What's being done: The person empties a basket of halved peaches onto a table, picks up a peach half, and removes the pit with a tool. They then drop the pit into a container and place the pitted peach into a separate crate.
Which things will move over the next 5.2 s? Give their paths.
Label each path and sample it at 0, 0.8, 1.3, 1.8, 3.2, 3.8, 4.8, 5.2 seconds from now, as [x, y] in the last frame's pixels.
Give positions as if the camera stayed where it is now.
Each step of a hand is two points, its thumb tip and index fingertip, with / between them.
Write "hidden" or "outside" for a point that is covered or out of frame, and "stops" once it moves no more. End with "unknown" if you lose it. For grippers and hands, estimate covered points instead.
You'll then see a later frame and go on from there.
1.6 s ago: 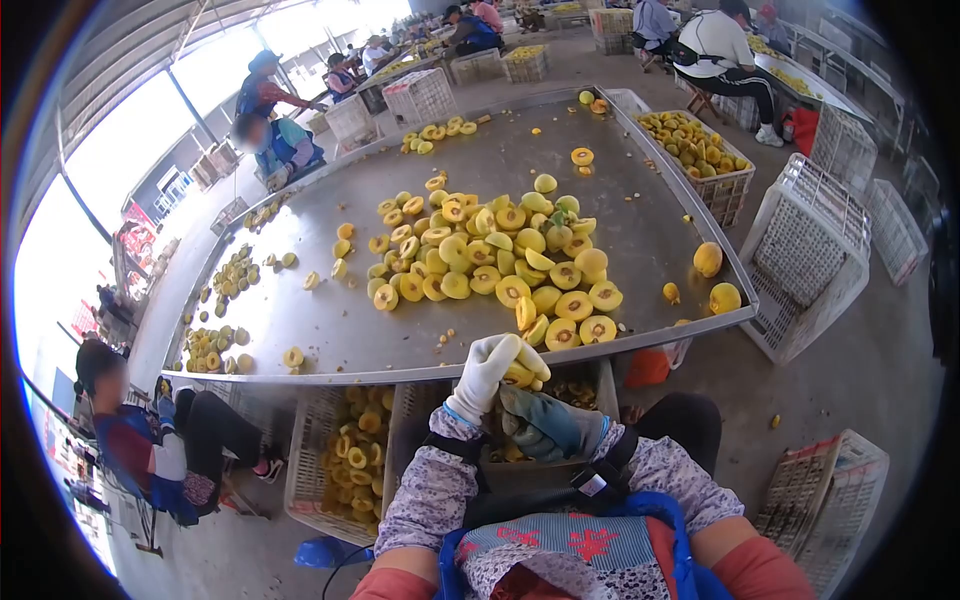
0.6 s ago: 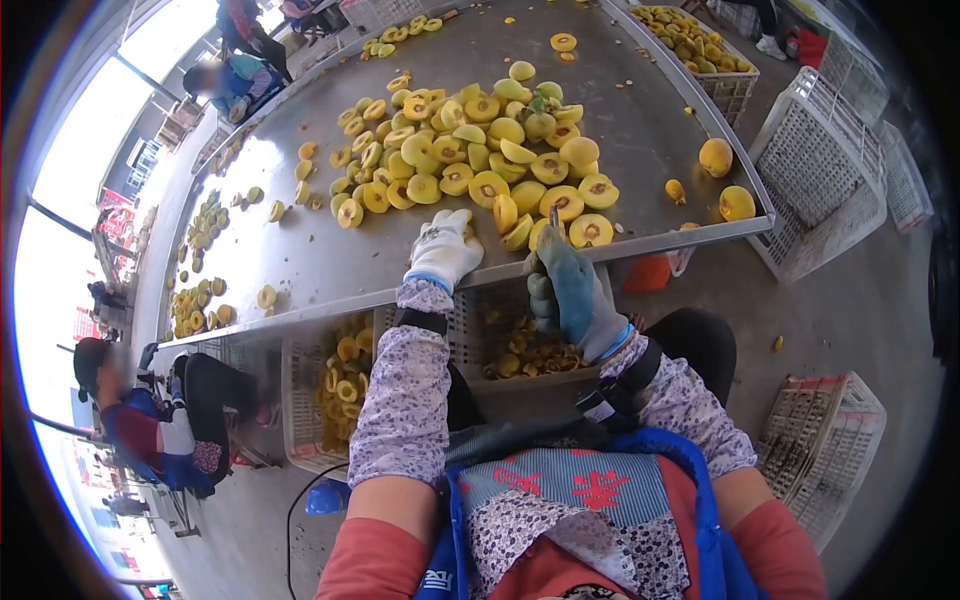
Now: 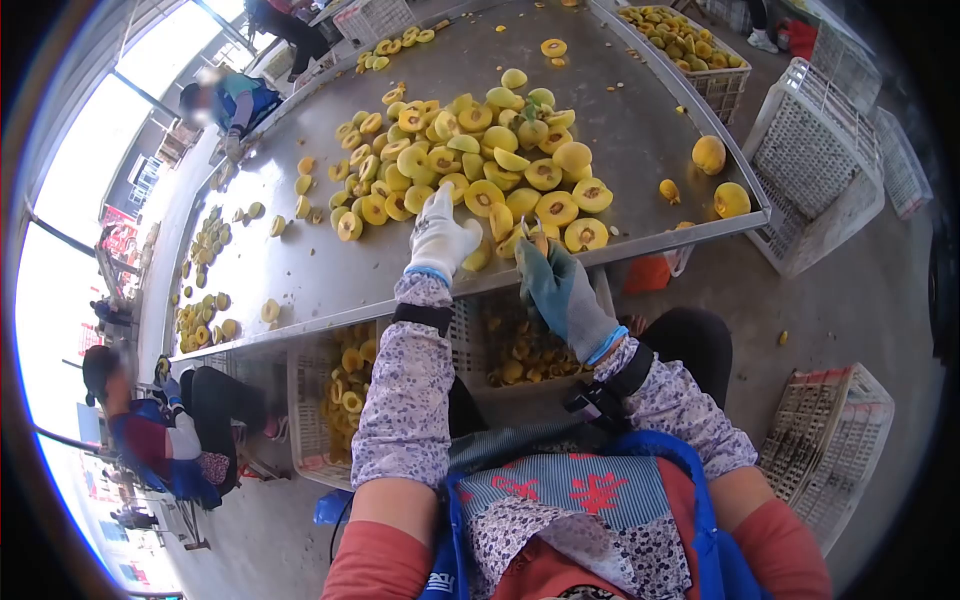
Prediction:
metal pitting tool: [530, 234] [506, 242] [488, 266] [491, 278] [478, 312] [504, 313] [525, 246] [502, 255]
yellow peach half: [483, 196] [459, 223] [472, 253] [480, 261] [471, 290] hidden hidden hidden
left hand: [476, 223]/[452, 183] [463, 218]/[458, 204] [487, 244]/[465, 223] [484, 254]/[476, 234] [439, 244]/[459, 256] [279, 320]/[280, 320] [486, 260]/[468, 229] [489, 252]/[473, 210]
right hand: [517, 261]/[515, 261] [503, 270]/[503, 264] [488, 291]/[478, 274] [482, 302]/[480, 293] [471, 332]/[480, 339] [500, 325]/[516, 318] [521, 267]/[540, 259] [500, 272]/[511, 271]

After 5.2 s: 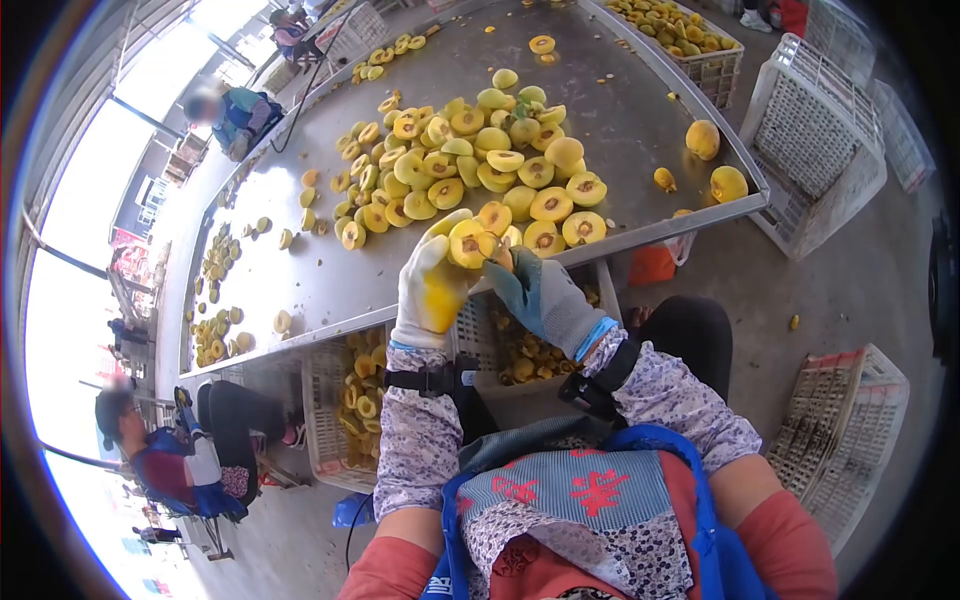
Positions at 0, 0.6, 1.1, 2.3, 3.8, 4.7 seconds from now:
metal pitting tool: [495, 255] [488, 276] hidden [517, 257] [477, 280] [495, 301]
yellow peach half: [471, 243] [477, 261] [481, 273] hidden hidden hidden
yellow peach half: [494, 217] [494, 217] [494, 217] [493, 217] [477, 266] hidden
left hand: [482, 253]/[463, 213] [488, 256]/[471, 227] [453, 240]/[480, 244] [497, 216]/[464, 210] [452, 233]/[491, 239] [425, 212]/[408, 184]
right hand: [494, 272]/[506, 270] [475, 299]/[489, 295] [474, 304]/[483, 327] [519, 280]/[526, 271] [480, 296]/[497, 334] [495, 314]/[513, 306]

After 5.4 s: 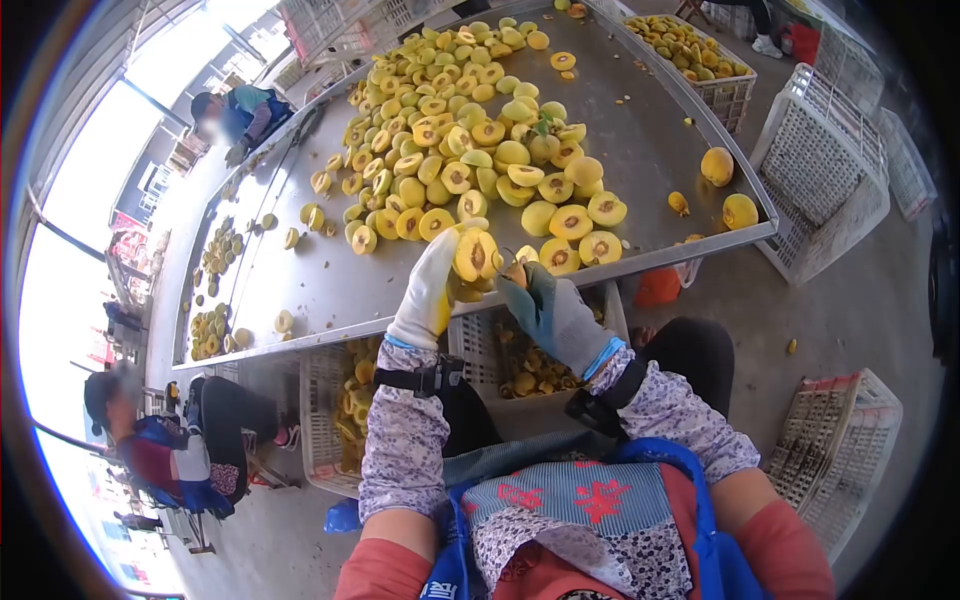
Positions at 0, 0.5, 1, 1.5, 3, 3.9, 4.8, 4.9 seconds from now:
metal pitting tool: [511, 267] [511, 287] hidden hidden [523, 315] [502, 294] [497, 299] [499, 302]
yellow peach half: [475, 255] [496, 274] [495, 272] [510, 302] hidden hidden hidden hidden
yellow peach half: [437, 225] [437, 225] [437, 225] [437, 225] [437, 225] [402, 267] [449, 294] [450, 298]
left hand: [450, 235]/[478, 228] [475, 260]/[502, 246] [467, 246]/[497, 241] [501, 271]/[522, 290] [432, 213]/[412, 201] [420, 240]/[427, 235] [486, 279]/[472, 259] [467, 278]/[477, 257]
right hand: [509, 295]/[517, 283] [503, 298]/[502, 306] [494, 295]/[492, 330] [487, 324]/[518, 364] [521, 327]/[533, 320] [503, 315]/[507, 310] [484, 311]/[486, 318] [485, 314]/[490, 324]

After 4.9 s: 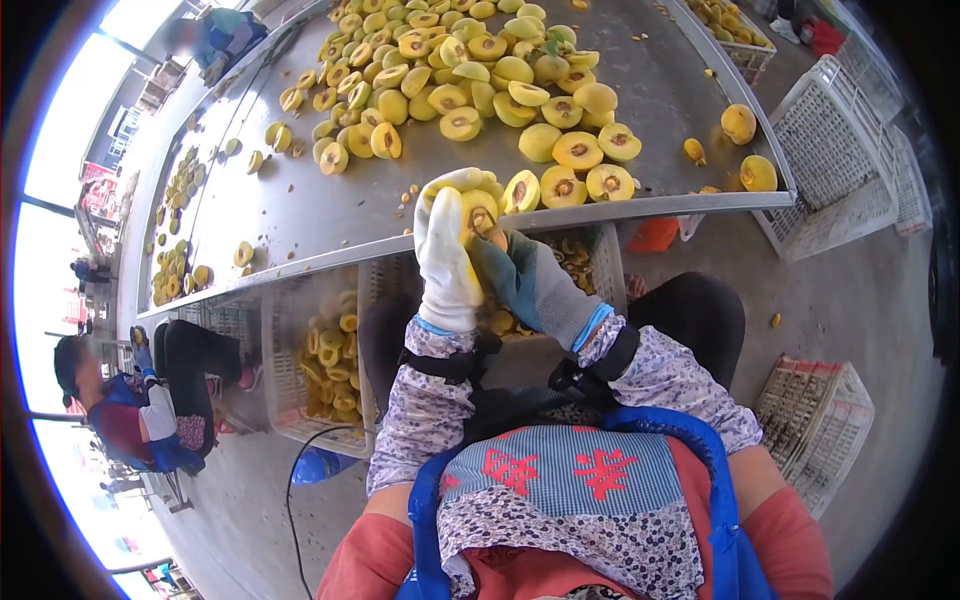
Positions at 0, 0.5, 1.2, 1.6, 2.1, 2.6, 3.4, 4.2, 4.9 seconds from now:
metal pitting tool: [492, 232] [492, 237] [488, 243] hidden hidden hidden [483, 265] [540, 200] [506, 209]
yellow peach half: [477, 216] [475, 225] [472, 227] [472, 228] [464, 210] [486, 214] [469, 234] hidden hidden
yellow peach half: [519, 192] [519, 192] [519, 192] [519, 192] [519, 192] [519, 192] [519, 192] [519, 192] [490, 196]
left hand: [460, 200]/[474, 176] [473, 205]/[474, 188] [437, 207]/[466, 189] [439, 191]/[462, 205] [434, 193]/[460, 206] [450, 196]/[484, 199] [423, 193]/[460, 196] [496, 175]/[462, 156] [477, 165]/[487, 160]
right hand: [476, 246]/[478, 259] [486, 262]/[503, 255] [475, 261]/[475, 263] [498, 252]/[496, 233] [468, 289]/[459, 252] [473, 250]/[453, 275] [472, 281]/[472, 292] [527, 220]/[539, 220] [494, 230]/[501, 213]

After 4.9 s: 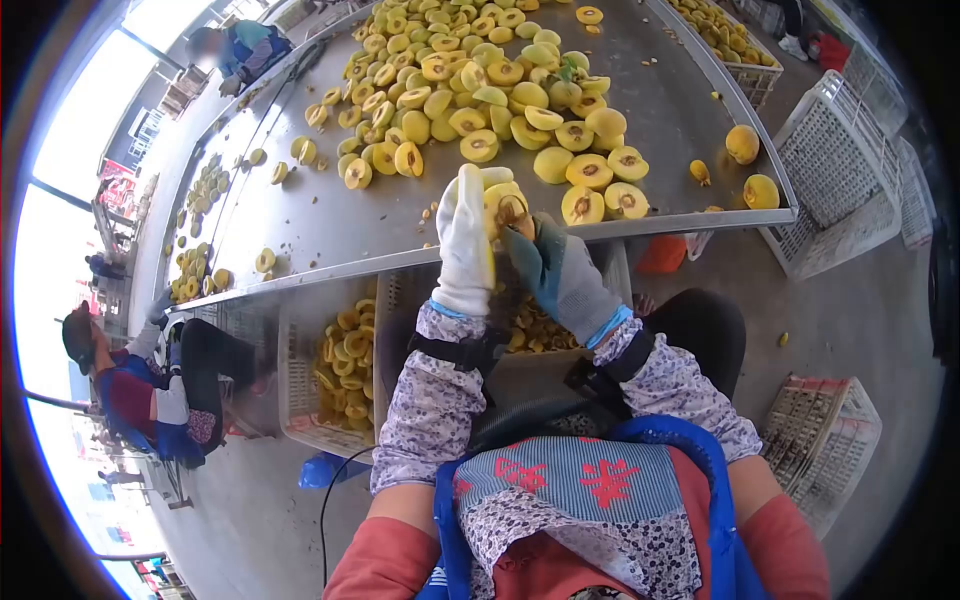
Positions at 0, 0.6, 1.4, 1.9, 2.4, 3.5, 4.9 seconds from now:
metal pitting tool: [521, 223] [507, 246] [474, 267] [498, 272] [523, 284] [506, 218] [506, 257]
yellow peach half: [506, 210] [489, 231] [467, 258] [482, 255] [377, 270] hidden hidden
yellow peach half: [408, 159] [408, 159] [408, 159] [408, 159] [408, 159] [487, 202] [499, 239]
left hand: [495, 182]/[504, 177] [453, 184]/[497, 194] [463, 201]/[489, 236] [452, 192]/[482, 222] [355, 237]/[363, 234] [478, 176]/[493, 167] [479, 212]/[508, 206]
right hand: [509, 243]/[515, 227] [492, 258]/[498, 267] [490, 268]/[504, 326] [491, 292]/[497, 320] [519, 300]/[538, 292] [505, 242]/[513, 235] [492, 273]/[501, 269]

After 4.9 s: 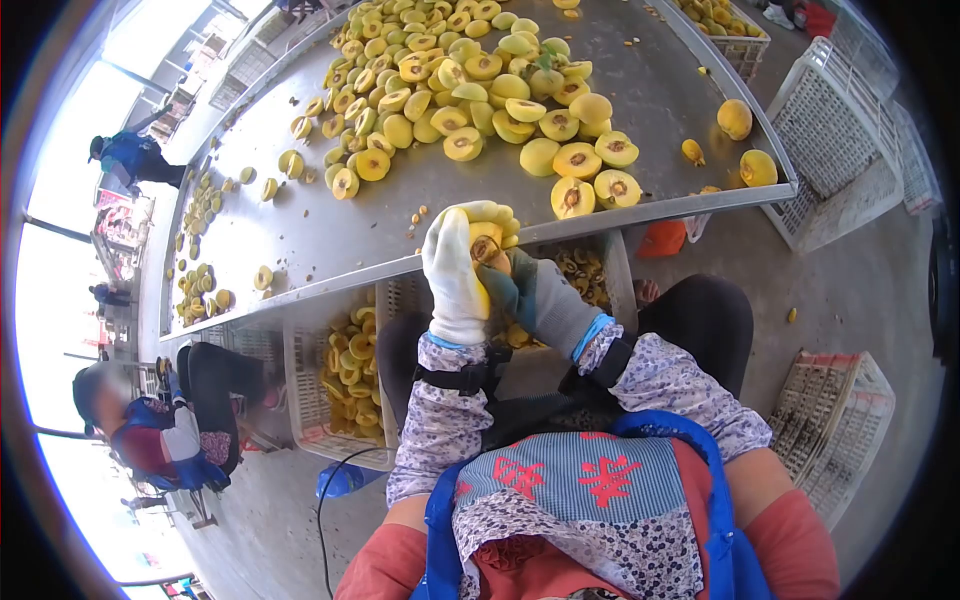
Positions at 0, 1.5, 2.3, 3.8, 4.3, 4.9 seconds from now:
metal pitting tool: [497, 259] [495, 305] hidden [509, 230] [481, 245] [492, 257]
yellow peach half: [483, 244] [417, 248] [480, 275] hidden hidden hidden
yellow peach half: [540, 156] [540, 156] [540, 156] [431, 169] [451, 240] [477, 244]
left hand: [460, 219]/[491, 210] [386, 215]/[416, 205] [451, 225]/[488, 242] [448, 176]/[449, 164] [453, 221]/[456, 203] [434, 216]/[484, 211]
right hand: [482, 277]/[493, 272] [479, 315]/[499, 330] [470, 298]/[494, 348] [516, 262]/[513, 245] [476, 265]/[481, 250] [481, 274]/[490, 264]

